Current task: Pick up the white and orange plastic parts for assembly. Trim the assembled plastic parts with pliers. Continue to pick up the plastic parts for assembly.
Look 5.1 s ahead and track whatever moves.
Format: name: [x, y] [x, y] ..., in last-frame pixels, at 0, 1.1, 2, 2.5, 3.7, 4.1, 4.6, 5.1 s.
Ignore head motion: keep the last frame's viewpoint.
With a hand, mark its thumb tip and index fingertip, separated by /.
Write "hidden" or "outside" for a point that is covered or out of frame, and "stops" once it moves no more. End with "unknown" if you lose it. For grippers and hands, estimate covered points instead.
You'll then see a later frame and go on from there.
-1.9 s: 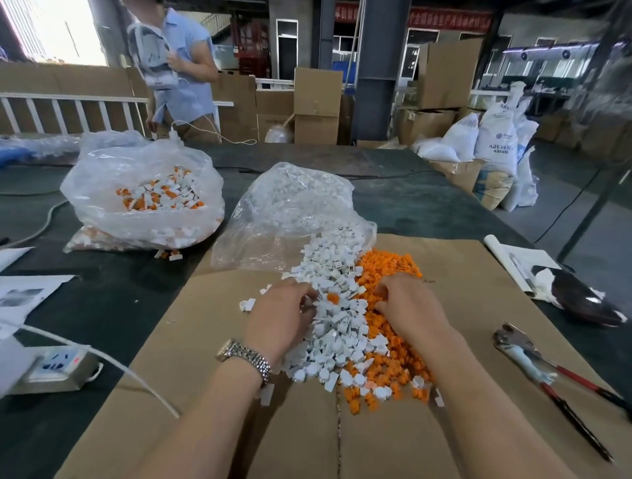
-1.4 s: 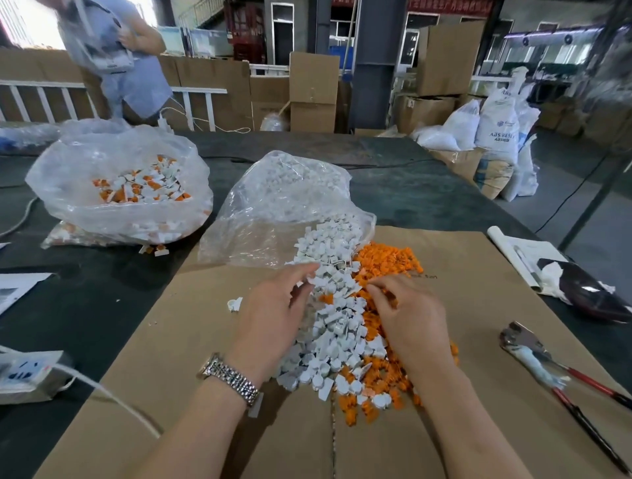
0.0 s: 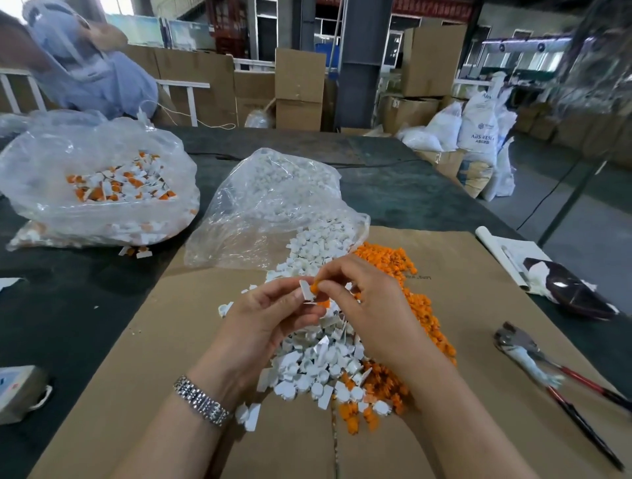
red and black handled pliers: [549, 373] [517, 347] [350, 339] [343, 336] [411, 294] [399, 297] [423, 315] [423, 315]
white plastic part: [306, 290] [360, 335] [314, 317] [312, 325] [194, 296] [157, 309] [127, 306] [127, 306]
orange plastic part: [315, 288] [329, 302] [315, 287] [319, 294] hidden hidden [104, 308] [104, 308]
left hand: [303, 295]/[315, 284] [316, 310]/[325, 295] [309, 291]/[309, 275] [315, 301]/[322, 284] [201, 287]/[201, 280] [154, 305]/[151, 297] [231, 302]/[239, 289] [269, 275]/[277, 268]
right hand: [322, 282]/[317, 282] [522, 368]/[523, 358] [325, 321]/[324, 337] [315, 316]/[324, 341] [386, 297]/[407, 278] [375, 296]/[393, 289] [379, 301]/[360, 295] [364, 274]/[362, 277]

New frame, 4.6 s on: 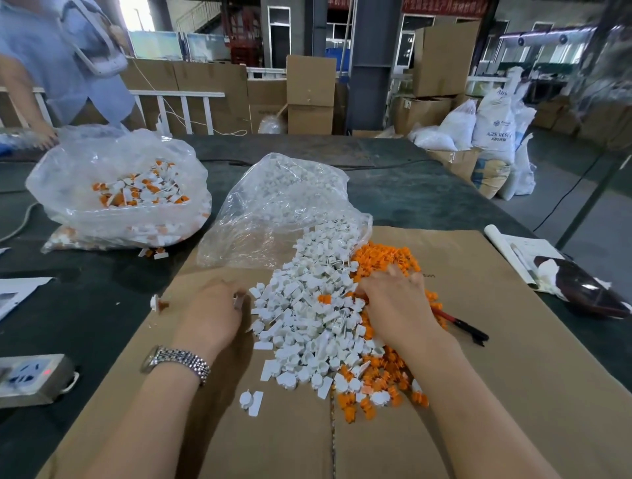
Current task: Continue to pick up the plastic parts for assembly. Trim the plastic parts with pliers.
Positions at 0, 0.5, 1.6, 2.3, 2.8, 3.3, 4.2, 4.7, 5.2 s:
red and black handled pliers: [446, 317] [446, 317] [446, 317] [446, 317] [446, 317] [446, 317] [446, 317] [398, 295] [409, 307]
white plastic part: hidden [272, 276] [301, 288] [300, 282] [287, 280] [299, 279] [292, 277] [290, 280] [289, 282]
orange plastic part: hidden hidden [305, 284] [307, 280] [296, 274] [303, 273] [300, 279] [296, 282] [294, 280]
left hand: [238, 297]/[246, 285] [272, 271]/[279, 265] [302, 299]/[305, 274] [298, 295]/[308, 276] [304, 288]/[305, 273] [307, 287]/[308, 273] [304, 282]/[303, 273] [297, 287]/[299, 281] [297, 287]/[297, 281]
right hand: [379, 296]/[361, 291] [364, 271]/[362, 273] [315, 288]/[312, 281] [317, 285]/[315, 279] [318, 279]/[316, 272] [311, 279]/[314, 276] [306, 289]/[311, 285] [375, 298]/[402, 279] [402, 324]/[420, 321]

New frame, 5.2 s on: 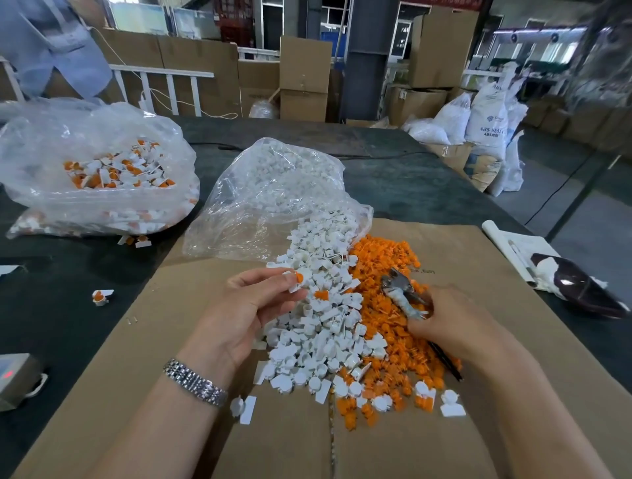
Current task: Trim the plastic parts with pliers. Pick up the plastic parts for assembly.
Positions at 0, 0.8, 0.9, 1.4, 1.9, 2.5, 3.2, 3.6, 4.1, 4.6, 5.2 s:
red and black handled pliers: [415, 306] [337, 312] [334, 315] [327, 311] [396, 278] [390, 286] [415, 306] stops
white plastic part: [292, 279] [293, 272] [294, 274] [295, 279] [202, 265] [120, 279] stops
orange plastic part: [298, 278] [299, 271] [298, 273] [301, 278] [215, 276] [122, 273] stops
white plastic part: hidden hidden hidden hidden hidden hidden [289, 284] [295, 282] [296, 286] [303, 282] [297, 276]
orange plastic part: hidden hidden hidden hidden hidden hidden hidden [313, 270] [303, 281] [309, 276] [307, 274]
left hand: [297, 283]/[296, 277] [295, 274]/[294, 270] [297, 275]/[294, 273] [295, 282]/[294, 280] [194, 263]/[208, 255] [258, 288]/[264, 284] [290, 290]/[291, 276] [292, 288]/[299, 270] [296, 287]/[303, 269] [302, 284]/[307, 269] [296, 281]/[303, 266]
right hand: [404, 323]/[424, 320] [325, 314]/[324, 335] [323, 317]/[323, 340] [305, 311]/[330, 340] [374, 277]/[395, 289] [376, 285]/[398, 293] [313, 288]/[314, 282] [321, 268]/[315, 260] [309, 277]/[307, 276] [312, 278]/[308, 274] [313, 282]/[308, 263]

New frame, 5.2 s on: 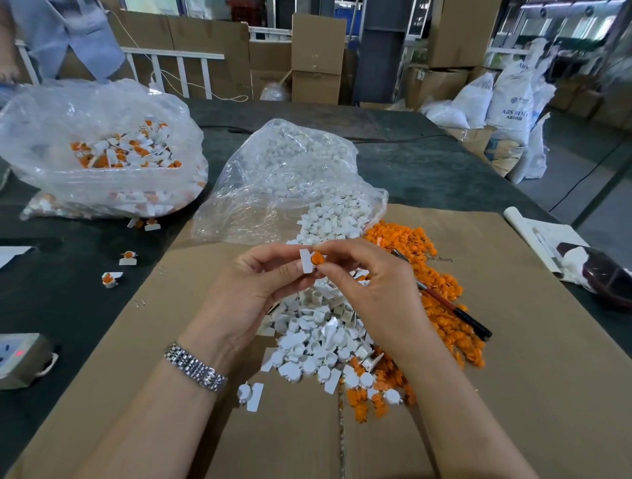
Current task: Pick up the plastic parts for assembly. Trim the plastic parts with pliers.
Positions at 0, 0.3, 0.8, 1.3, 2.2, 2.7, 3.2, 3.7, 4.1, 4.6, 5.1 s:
red and black handled pliers: [433, 294] [433, 294] [433, 294] [433, 294] [413, 295] [419, 269] [345, 312] [334, 311] [340, 316] [327, 312] [372, 280]
white plastic part: [306, 261] [309, 263] [309, 269] [309, 266] [301, 265] [293, 262] [291, 261] [292, 265] [294, 268] [294, 271] [269, 260]
orange plastic part: [317, 259] [320, 262] [319, 266] [318, 268] [311, 265] [308, 262] [306, 258] [306, 261] [306, 263] [308, 265] [280, 256]
left hand: [305, 266]/[313, 250] [310, 266]/[316, 251] [309, 269]/[315, 253] [310, 271]/[316, 259] [307, 271]/[309, 262] [304, 268]/[306, 263] [304, 261]/[301, 254] [303, 264]/[304, 262] [302, 256]/[303, 257] [301, 263]/[301, 265] [273, 253]/[274, 254]
right hand: [323, 267]/[318, 247] [322, 270]/[318, 249] [322, 273]/[319, 249] [319, 274]/[316, 251] [389, 302]/[421, 281] [402, 276]/[401, 282] [326, 305]/[335, 327] [310, 295]/[332, 335] [322, 301]/[327, 334] [311, 301]/[339, 339] [352, 269]/[377, 297]

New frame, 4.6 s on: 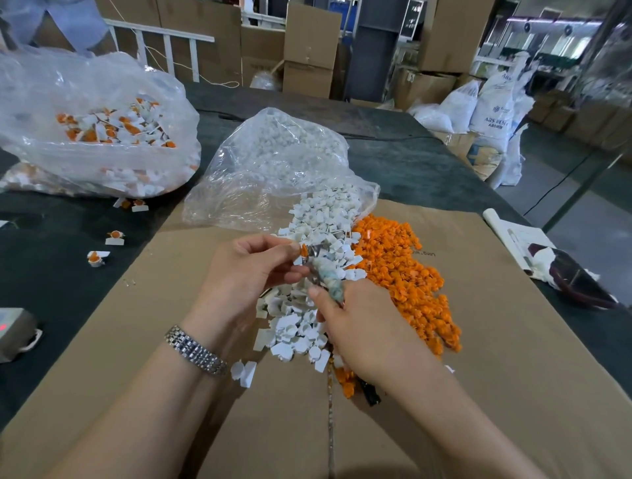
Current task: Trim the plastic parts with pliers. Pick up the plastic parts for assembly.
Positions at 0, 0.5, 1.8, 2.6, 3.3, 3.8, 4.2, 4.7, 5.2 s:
red and black handled pliers: [334, 286] [375, 260] [448, 288] [448, 288] [448, 288] [448, 288] [448, 288] [448, 288] [407, 262]
white plastic part: [297, 252] [271, 242] [90, 285] stops
orange plastic part: [304, 251] [277, 241] hidden hidden hidden hidden hidden hidden hidden
white plastic part: hidden hidden [287, 256] [332, 253] [326, 256] [326, 255] [328, 253] [319, 257] [307, 249]
orange plastic part: hidden hidden hidden [327, 245] [322, 253] [326, 255] [324, 257] [315, 258] [308, 248]
left hand: [298, 248]/[297, 251] [269, 238]/[271, 239] [282, 257]/[283, 251] [317, 264]/[319, 249] [320, 264]/[320, 247] [315, 268]/[320, 248] [320, 259]/[321, 249] [311, 265]/[305, 258] [303, 252]/[302, 247]
right hand: [308, 284]/[332, 320] [347, 255]/[369, 283] [372, 274]/[370, 280] [338, 240]/[334, 240] [326, 251]/[326, 256] [327, 262]/[323, 239] [328, 266]/[324, 246] [360, 246]/[364, 235] [389, 268]/[403, 275]

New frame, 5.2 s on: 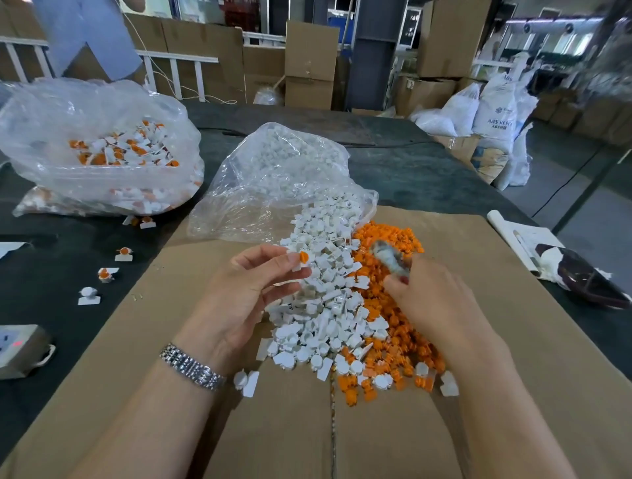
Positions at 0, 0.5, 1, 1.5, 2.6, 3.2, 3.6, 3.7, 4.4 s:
red and black handled pliers: [397, 267] [336, 300] [326, 300] [377, 265] [455, 319] stops
white plastic part: [295, 259] [286, 254] [288, 262] [237, 242] [80, 276] stops
orange plastic part: [303, 257] [297, 252] [298, 260] [245, 244] hidden hidden hidden hidden hidden
white plastic part: hidden hidden hidden hidden [275, 280] [306, 273] [308, 280] [308, 282] [305, 268]
orange plastic part: hidden hidden hidden hidden hidden [324, 264] [312, 270] [309, 273] [318, 268]
left hand: [299, 261]/[298, 256] [293, 254]/[295, 253] [295, 263]/[292, 265] [235, 242]/[237, 243] [271, 282]/[274, 272] [301, 283]/[313, 263] [298, 269]/[312, 265] [299, 270]/[315, 268] [309, 273]/[323, 266]
right hand: [388, 274]/[402, 281] [320, 294]/[324, 318] [306, 295]/[333, 322] [352, 258]/[374, 280] [375, 296]/[375, 298] [332, 258]/[325, 250] [316, 265]/[314, 262] [313, 267]/[311, 266] [326, 275]/[310, 251]

